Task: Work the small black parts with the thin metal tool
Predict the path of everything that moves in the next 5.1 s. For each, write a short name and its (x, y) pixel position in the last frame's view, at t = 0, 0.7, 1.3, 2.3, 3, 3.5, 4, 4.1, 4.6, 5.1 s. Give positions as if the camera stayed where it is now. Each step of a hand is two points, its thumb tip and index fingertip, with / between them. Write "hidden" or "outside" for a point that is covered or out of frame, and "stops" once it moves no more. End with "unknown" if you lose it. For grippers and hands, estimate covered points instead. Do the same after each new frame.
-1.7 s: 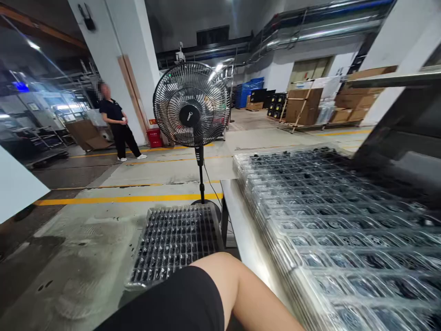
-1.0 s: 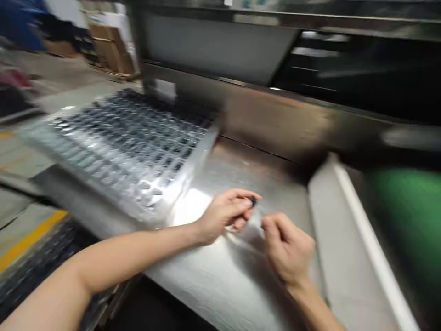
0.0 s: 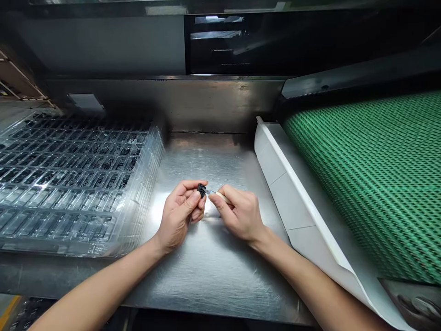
thin metal tool: (215, 194) (230, 189) (209, 204) (233, 194) (235, 190) (228, 194) (222, 198) (215, 198) stops
left hand: (201, 191)/(205, 184) (195, 188)/(198, 186) (184, 179)/(207, 180) (204, 190)/(205, 192) (207, 197)/(220, 186) (193, 194)/(208, 184) (194, 193)/(205, 183) (196, 190)/(204, 182) (200, 189)/(207, 182) (199, 188)/(207, 182)
right hand: (211, 196)/(224, 209) (230, 182)/(224, 200) (207, 200)/(200, 194) (211, 197)/(209, 188) (213, 195)/(219, 181) unknown

